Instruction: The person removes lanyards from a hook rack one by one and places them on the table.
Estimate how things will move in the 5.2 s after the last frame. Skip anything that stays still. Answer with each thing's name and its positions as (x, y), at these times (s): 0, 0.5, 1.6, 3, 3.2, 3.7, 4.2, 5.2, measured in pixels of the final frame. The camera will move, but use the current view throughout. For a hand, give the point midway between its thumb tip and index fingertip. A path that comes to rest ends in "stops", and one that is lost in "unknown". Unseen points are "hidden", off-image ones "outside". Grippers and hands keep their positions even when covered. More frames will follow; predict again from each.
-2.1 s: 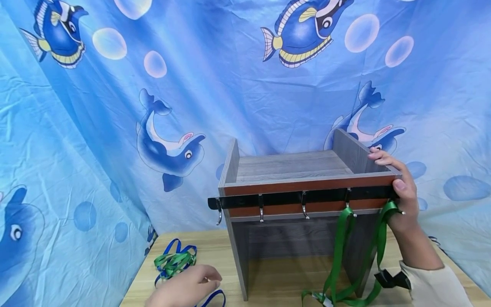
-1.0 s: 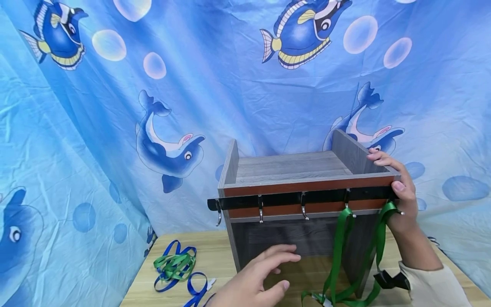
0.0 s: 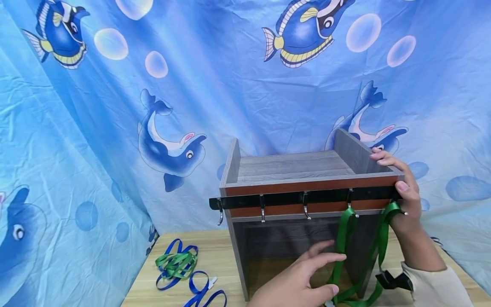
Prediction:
green lanyard: (340, 252) (345, 260) (309, 267) (218, 261) (206, 262) (195, 266) (193, 278) (199, 296)
left hand: (340, 273) (350, 265) (307, 254) (200, 237) (188, 236) (184, 234) (190, 250) (186, 294)

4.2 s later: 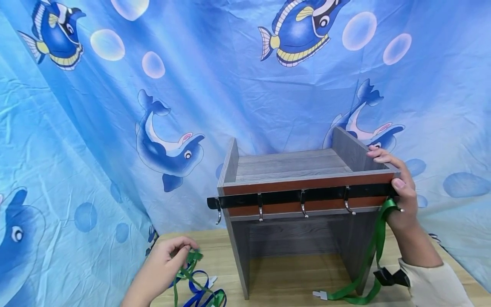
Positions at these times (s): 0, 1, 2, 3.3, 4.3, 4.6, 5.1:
green lanyard: (192, 277) (198, 295) (203, 302) stops
green lanyard: (377, 254) (377, 254) (377, 254) (389, 237) (379, 241) (383, 241) (370, 254)
left hand: (189, 250) (185, 294) (290, 298) (395, 263) (392, 251) (395, 253) (379, 255)

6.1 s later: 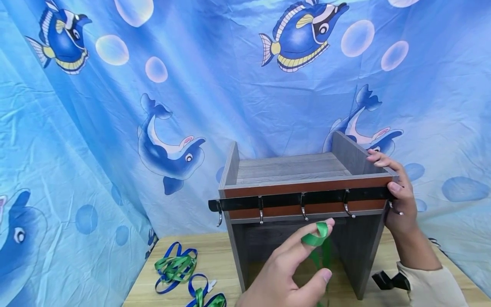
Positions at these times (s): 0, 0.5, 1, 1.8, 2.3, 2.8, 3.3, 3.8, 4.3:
green lanyard: (324, 252) (289, 249) (244, 243) (190, 246) (175, 253) (172, 269) (176, 278) (181, 295) (186, 302)
left hand: (328, 250) (293, 242) (233, 230) (174, 235) (154, 242) (170, 247) (177, 283) (175, 300) (182, 284)

